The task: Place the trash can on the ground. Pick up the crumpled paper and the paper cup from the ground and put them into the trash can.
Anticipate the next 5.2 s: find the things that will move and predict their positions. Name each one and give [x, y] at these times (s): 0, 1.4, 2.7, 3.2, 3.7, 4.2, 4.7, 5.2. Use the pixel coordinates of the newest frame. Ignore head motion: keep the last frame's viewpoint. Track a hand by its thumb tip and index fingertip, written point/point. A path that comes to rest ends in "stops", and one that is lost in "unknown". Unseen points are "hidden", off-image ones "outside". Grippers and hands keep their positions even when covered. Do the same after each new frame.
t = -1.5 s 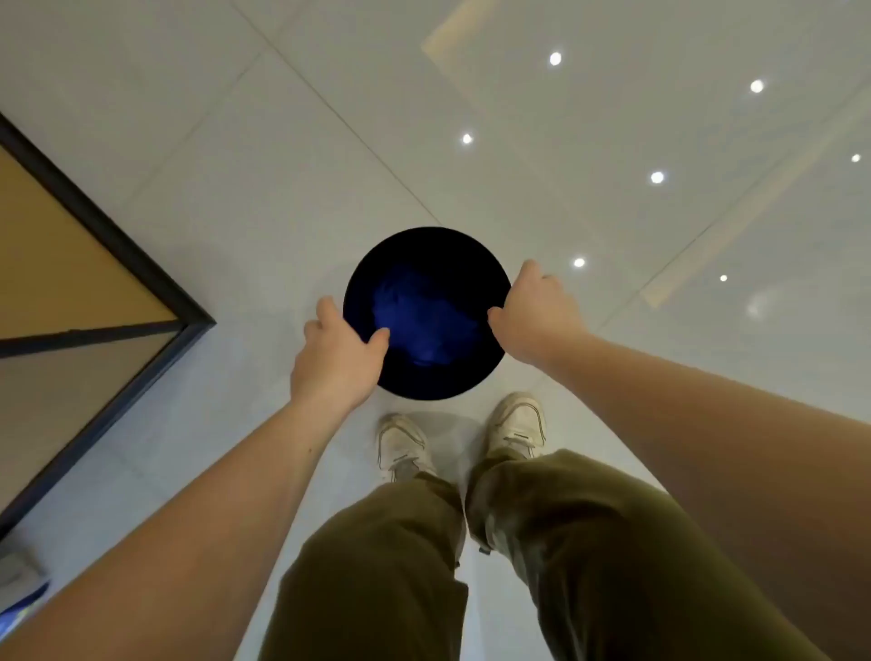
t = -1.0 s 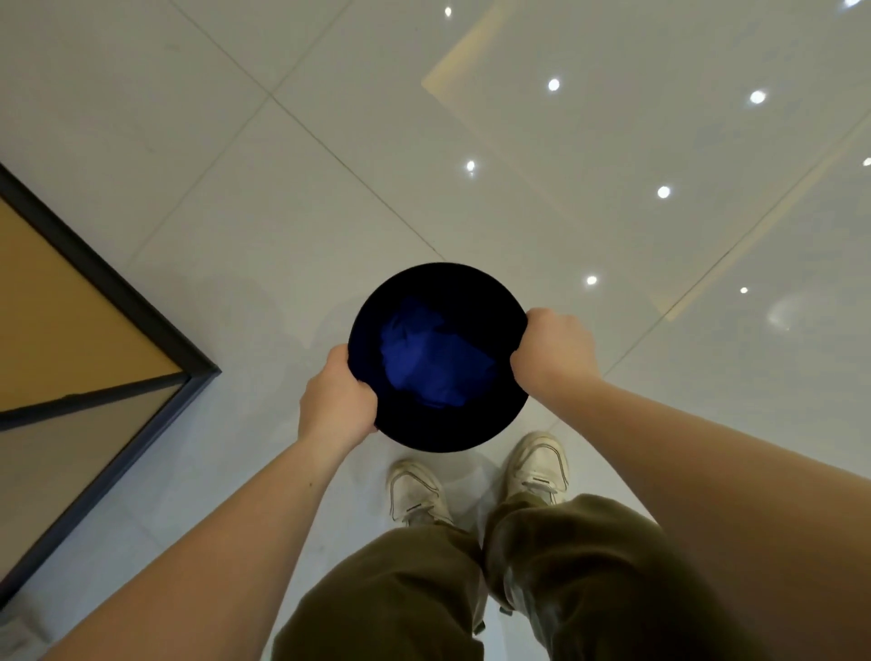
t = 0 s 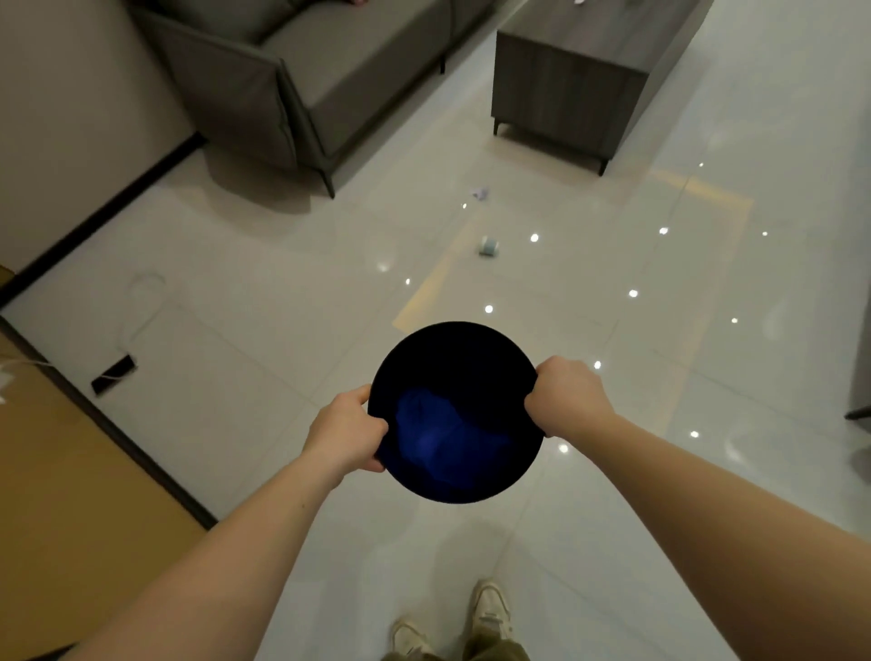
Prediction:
black trash can with blue liner: [456, 412] [480, 168] [491, 62] [488, 85] [480, 136] stops
left hand: [371, 431]/[401, 397] [433, 104]/[449, 93] outside [464, 31]/[470, 25] [456, 99]/[461, 98] [459, 112]/[465, 110] [466, 108]/[456, 109] [475, 102]/[464, 102]
right hand: [554, 399]/[541, 405] [562, 93]/[554, 96] outside [533, 22]/[523, 30] [512, 93]/[506, 99] [513, 107]/[509, 112] [514, 105]/[516, 108] [493, 100]/[490, 98]

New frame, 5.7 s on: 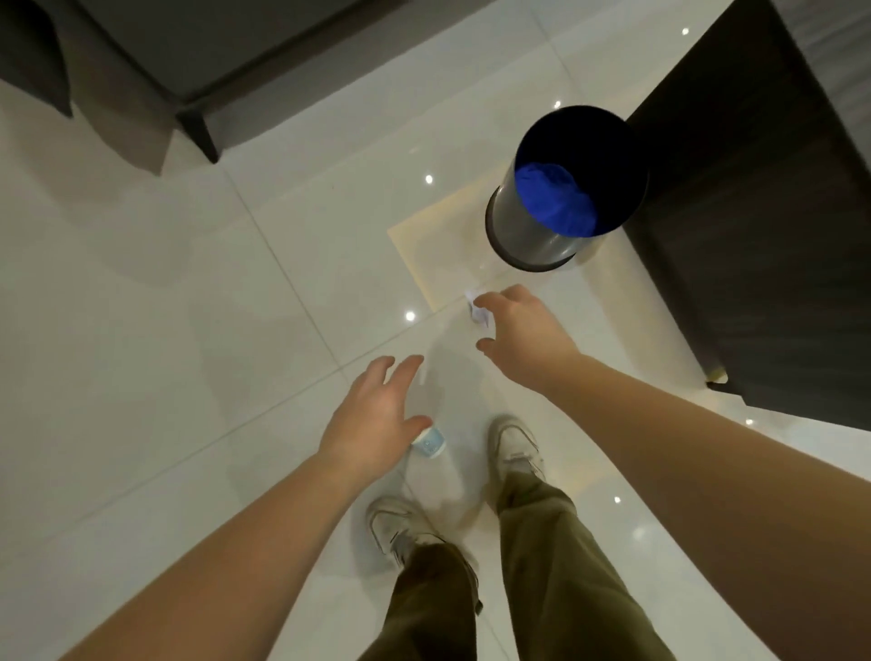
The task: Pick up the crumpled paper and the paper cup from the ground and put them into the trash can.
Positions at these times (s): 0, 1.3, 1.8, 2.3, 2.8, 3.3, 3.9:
crumpled white paper: [479, 309] [474, 314] [493, 347] [549, 277] [601, 212] [614, 157] [584, 191]
white and blue paper cup: [429, 442] [436, 430] [468, 400] [536, 338] [577, 202] [607, 106] [595, 128]
left hand: [429, 413]/[418, 350] [422, 433]/[425, 435] [455, 427]/[482, 391] [518, 347]/[540, 298] [578, 215]/[593, 144] [624, 123]/[617, 64] [598, 142]/[597, 101]
right hand: [482, 338]/[479, 294] [484, 323]/[474, 312] [504, 338]/[490, 337] [585, 254]/[563, 250] [651, 176]/[637, 136] [667, 117]/[666, 109] [626, 149]/[623, 134]

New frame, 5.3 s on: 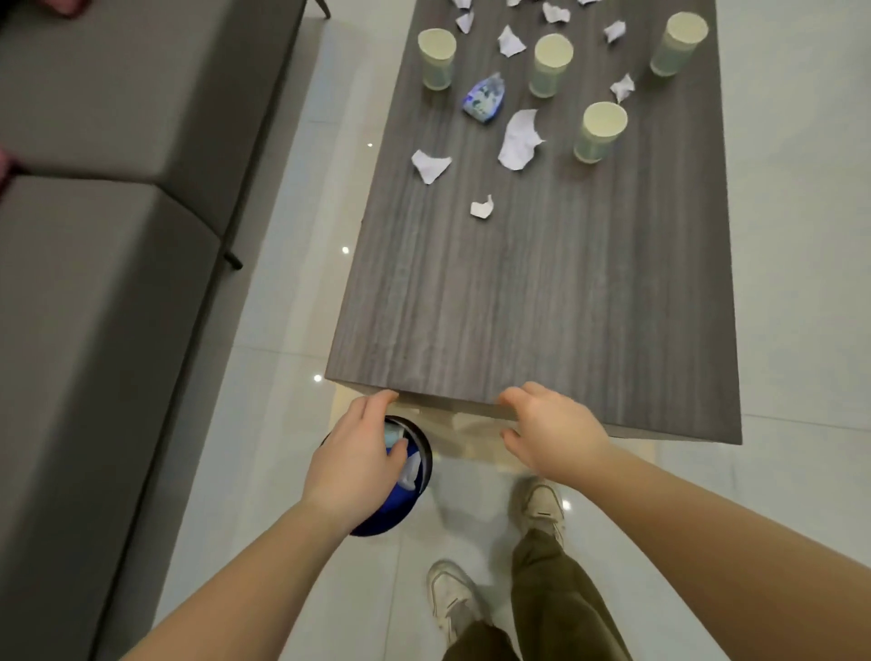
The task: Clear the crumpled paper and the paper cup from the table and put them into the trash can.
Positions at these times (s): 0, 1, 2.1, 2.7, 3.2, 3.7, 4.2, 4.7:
triangular white paper scrap: [430, 166] [430, 166] [449, 182] [419, 249] [324, 386] [348, 486] [359, 437] [359, 437]
small white paper scrap: [482, 207] [482, 207] [481, 209] [434, 232] hidden hidden hidden hidden
left hand: [399, 431]/[391, 389] [458, 244]/[454, 212] [436, 171]/[447, 164] [394, 235]/[406, 232] [295, 387]/[307, 377] [330, 492]/[333, 499] [347, 487]/[320, 465] [328, 420]/[311, 388]
right hand: [500, 423]/[497, 398] [507, 252]/[505, 237] [495, 202]/[487, 209] [445, 224]/[435, 232] [350, 327]/[342, 336] [365, 452]/[351, 449] [374, 459]/[371, 461] [352, 395]/[341, 386]

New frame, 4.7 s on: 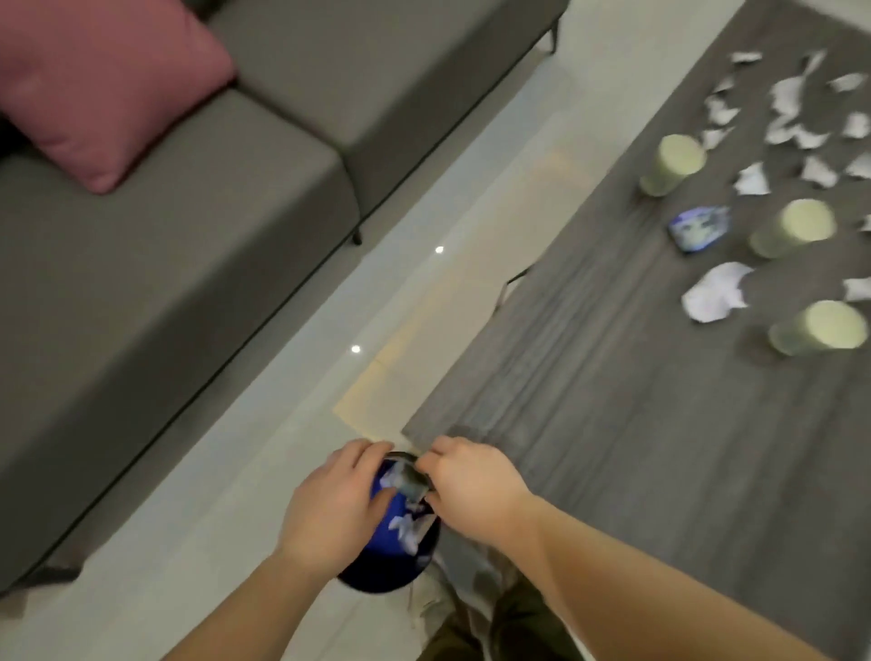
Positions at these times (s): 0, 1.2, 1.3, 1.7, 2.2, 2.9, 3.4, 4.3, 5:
large white paper scrap: [716, 292] [716, 292] [716, 292] [716, 292] [735, 315] [585, 363] [371, 468] [348, 555] [389, 560]
white and blue paper cup: [819, 328] [819, 328] [819, 328] [819, 328] [790, 337] [634, 361] [451, 421] [398, 520] [387, 496]
left hand: [393, 492]/[392, 449] [712, 371]/[726, 330] [717, 361]/[733, 321] [740, 331]/[755, 283] [736, 314]/[745, 295] [579, 358]/[578, 357] [351, 469]/[361, 468] [338, 535]/[331, 564] [388, 575]/[382, 567]
right hand: [430, 483]/[421, 463] [785, 380]/[772, 364] [808, 366]/[799, 355] [815, 343]/[841, 285] [812, 346]/[811, 311] [653, 373]/[637, 331] [438, 442]/[418, 395] [367, 552]/[360, 496] [424, 567]/[417, 522]

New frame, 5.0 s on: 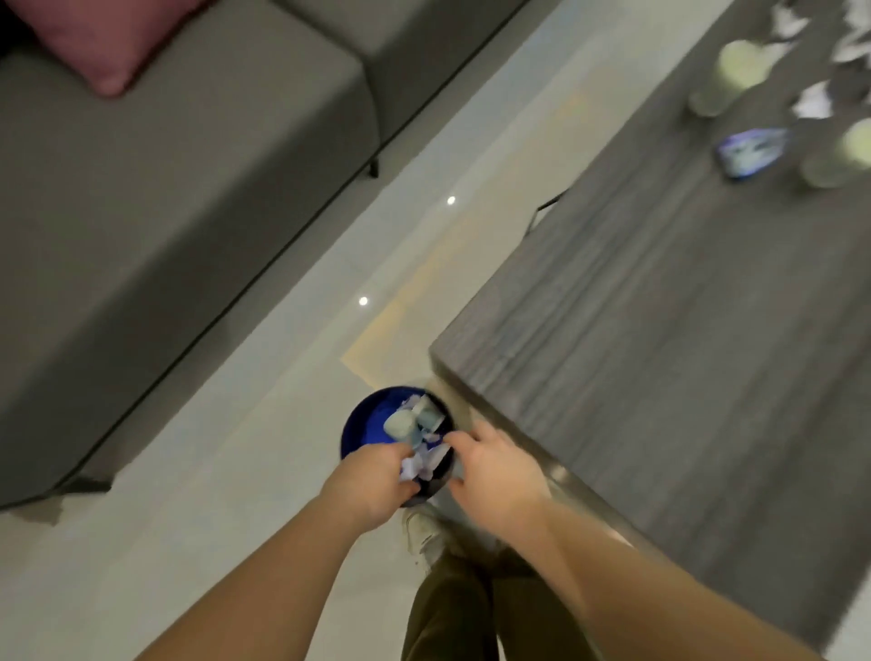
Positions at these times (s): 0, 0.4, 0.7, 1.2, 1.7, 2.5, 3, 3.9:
left hand: [415, 479]/[409, 472] [599, 539]/[595, 503] [804, 615]/[797, 572] outside outside outside outside outside
right hand: [451, 471]/[444, 432] [679, 566]/[673, 526] outside outside outside outside outside outside

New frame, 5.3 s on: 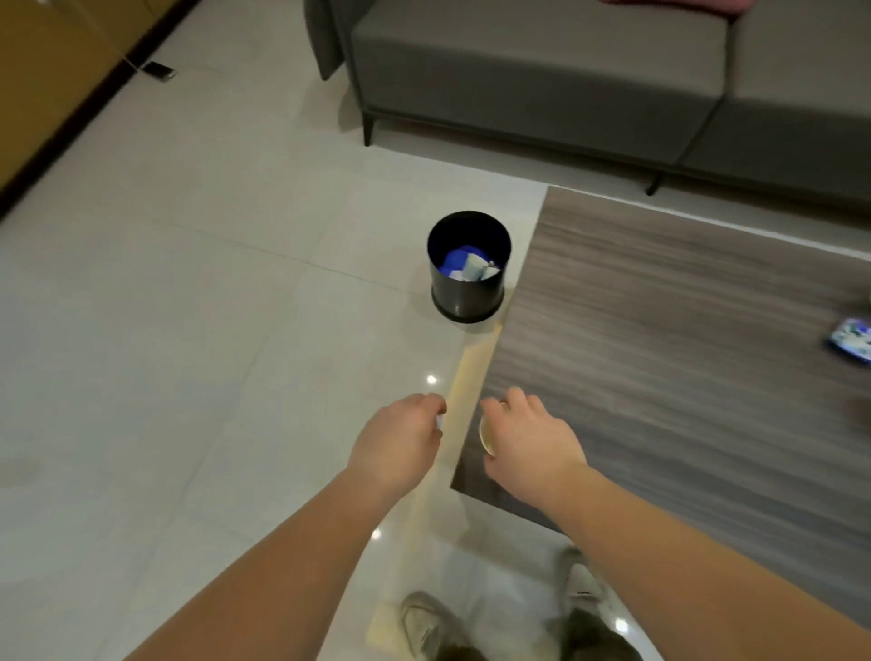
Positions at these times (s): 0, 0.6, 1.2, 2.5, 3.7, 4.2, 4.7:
small crumpled white paper: [438, 421] [309, 351] [342, 253] [449, 204] hidden hidden hidden
white and blue paper cup: [487, 435] [360, 349] [381, 262] [461, 215] hidden hidden hidden
left hand: [436, 419]/[441, 409] [301, 350]/[313, 340] [340, 247]/[350, 242] [451, 206]/[455, 200] [525, 221]/[542, 221] [552, 404]/[581, 407] [596, 656]/[631, 657]
right hand: [493, 444]/[486, 408] [359, 359]/[359, 332] [373, 267]/[385, 244] [453, 216]/[476, 200] [514, 241]/[541, 250] [530, 434]/[554, 457] outside

